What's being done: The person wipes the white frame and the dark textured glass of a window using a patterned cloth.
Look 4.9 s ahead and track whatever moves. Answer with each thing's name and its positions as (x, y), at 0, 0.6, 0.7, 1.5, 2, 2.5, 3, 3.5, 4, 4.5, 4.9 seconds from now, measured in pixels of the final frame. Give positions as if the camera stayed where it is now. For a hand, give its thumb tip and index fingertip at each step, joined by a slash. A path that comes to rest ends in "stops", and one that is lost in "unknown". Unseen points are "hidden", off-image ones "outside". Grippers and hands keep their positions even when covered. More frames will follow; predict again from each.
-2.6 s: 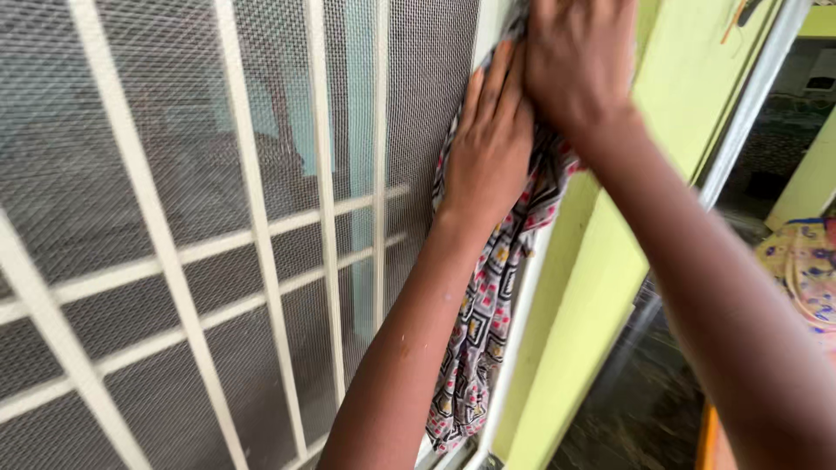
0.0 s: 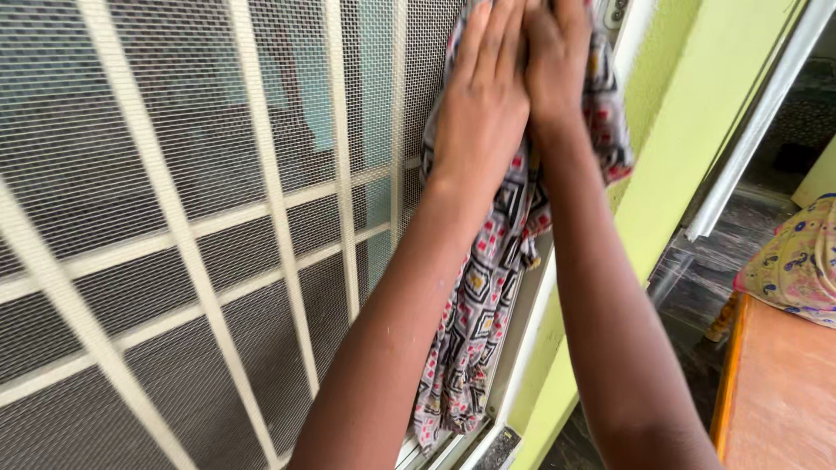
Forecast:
patterned cloth: (503, 235) (473, 319) (471, 338) (429, 408) (451, 366) (477, 308) (443, 375) (477, 278) (479, 345) (449, 403) (462, 399)
left hand: (508, 83)/(509, 25) (464, 266)/(473, 213) (457, 292)/(467, 243) (430, 431)/(430, 388) (443, 312)/(452, 273) (489, 238)/(489, 192) (446, 392)/(446, 361) (459, 186)/(468, 126) (471, 290)/(477, 241) (456, 429)/(463, 391) (456, 417)/(453, 370)

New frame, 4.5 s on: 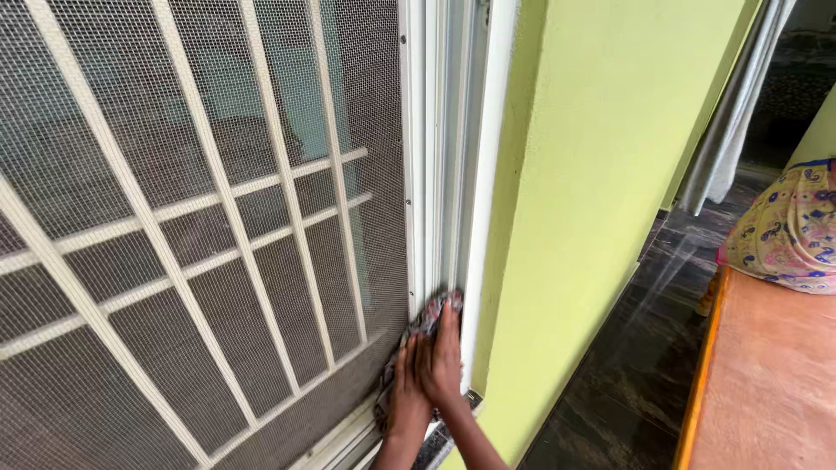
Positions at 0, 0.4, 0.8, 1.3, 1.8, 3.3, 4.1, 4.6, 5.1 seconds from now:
patterned cloth: (421, 352) (423, 339) (459, 237) (460, 315) (451, 369) (425, 384) (431, 391) (433, 405) (432, 321)
left hand: (432, 379)/(436, 343) (424, 361)/(417, 317) (457, 133)/(459, 82) (450, 282)/(453, 242) (443, 399)/(443, 364) (422, 419)/(418, 382) (418, 417)/(423, 379) (421, 434)/(419, 385) (454, 321)/(428, 273)
right hand: (426, 334)/(449, 303) (423, 317)/(436, 275) (460, 46)/outside (461, 219)/(498, 177) (452, 353)/(477, 324) (426, 380)/(435, 351) (434, 377)/(458, 361) (433, 377)/(455, 352) (420, 259)/(432, 204)

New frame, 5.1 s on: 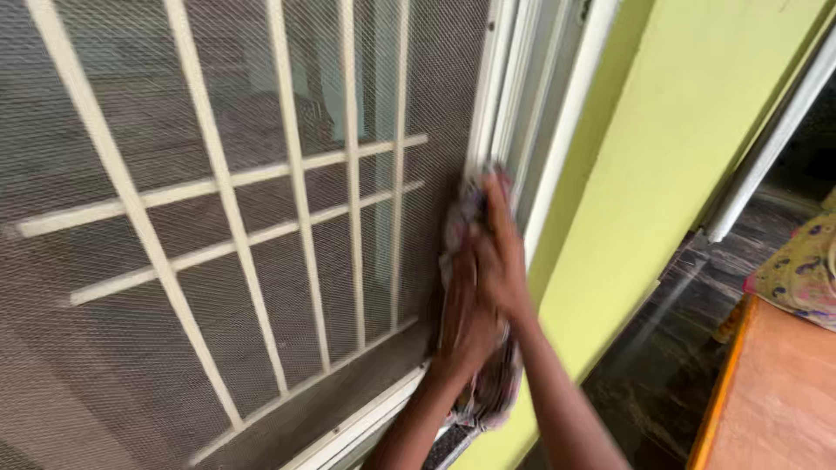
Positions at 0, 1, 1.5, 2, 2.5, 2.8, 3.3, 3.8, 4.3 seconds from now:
patterned cloth: (478, 294) (438, 391) (443, 402) (440, 401) (402, 426) (397, 430) (463, 321) (458, 399) (459, 402)
left hand: (496, 299)/(476, 249) (455, 387)/(452, 377) (456, 398)/(460, 365) (454, 399)/(458, 371) (400, 438)/(407, 402) (391, 439)/(395, 393) (480, 317)/(470, 274) (474, 386)/(476, 361) (453, 349)/(439, 320)
right hand: (476, 231)/(495, 177) (469, 385)/(467, 358) (459, 388)/(461, 374) (462, 393)/(465, 383) (432, 428)/(423, 401) (434, 421)/(423, 402) (503, 270)/(497, 254) (498, 383)/(491, 358) (499, 372)/(497, 371)

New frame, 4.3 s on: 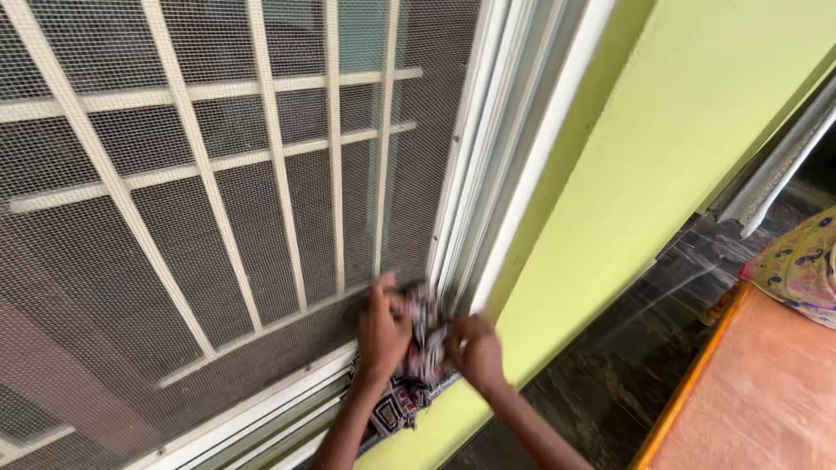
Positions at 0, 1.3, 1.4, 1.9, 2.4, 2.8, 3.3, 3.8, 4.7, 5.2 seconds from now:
patterned cloth: (408, 359) (406, 361) (403, 357) (404, 367) (369, 403) outside outside outside (432, 380) (415, 397)
left hand: (407, 306)/(395, 274) (448, 369)/(450, 336) (450, 364)/(457, 330) (443, 362)/(449, 340) (394, 411)/(401, 379) outside/(308, 444) outside outside (433, 404)/(433, 371) (428, 415)/(421, 381)
right hand: (454, 333)/(452, 331) (447, 366)/(456, 340) (449, 362)/(461, 334) (447, 376)/(458, 352) (392, 423)/(413, 389) outside/(326, 451) outside outside (456, 369)/(458, 344) (437, 374)/(435, 350)

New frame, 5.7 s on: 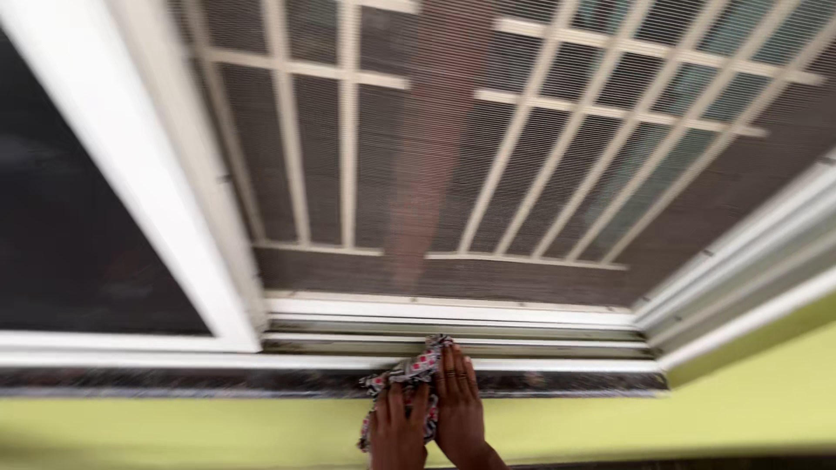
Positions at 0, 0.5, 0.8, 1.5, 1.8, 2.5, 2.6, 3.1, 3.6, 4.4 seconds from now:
patterned cloth: (411, 389) (211, 464) (164, 462) (415, 413) (511, 405) (604, 333) (583, 336) (566, 355) (559, 357) (585, 338)
left hand: (417, 420)/(423, 384) (224, 463)/(200, 429) (204, 462)/(164, 423) (431, 424)/(420, 384) (534, 410)/(527, 382) (627, 342)/(632, 307) (613, 333)/(613, 306) (573, 346)/(577, 311) (564, 351)/(561, 313) (603, 352)/(606, 307)
right hand: (441, 396)/(444, 358) (241, 437)/(217, 408) (211, 425)/(182, 388) (445, 421)/(440, 382) (549, 413)/(549, 379) (644, 340)/(653, 312) (628, 330)/(635, 304) (606, 322)/(604, 307) (594, 325)/(597, 309) (626, 309)/(630, 298)

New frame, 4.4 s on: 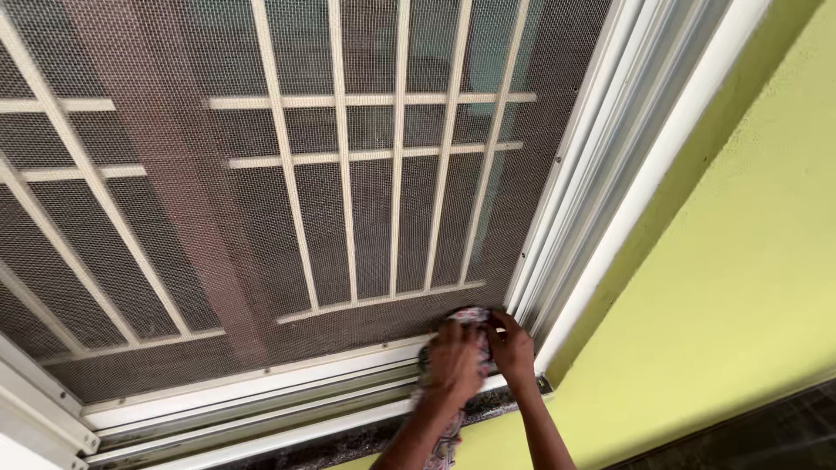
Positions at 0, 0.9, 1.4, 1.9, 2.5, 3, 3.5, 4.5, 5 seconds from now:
patterned cloth: (457, 366) (518, 25) (527, 123) (509, 230) (465, 337) (455, 346) (459, 356) (412, 378) (369, 396)
left hand: (475, 376)/(468, 330) outside (584, 59)/(579, 48) (532, 239)/(523, 220) (460, 352)/(465, 329) (457, 361)/(473, 329) (447, 373)/(474, 340) (393, 416)/(390, 355) (349, 421)/(335, 359)

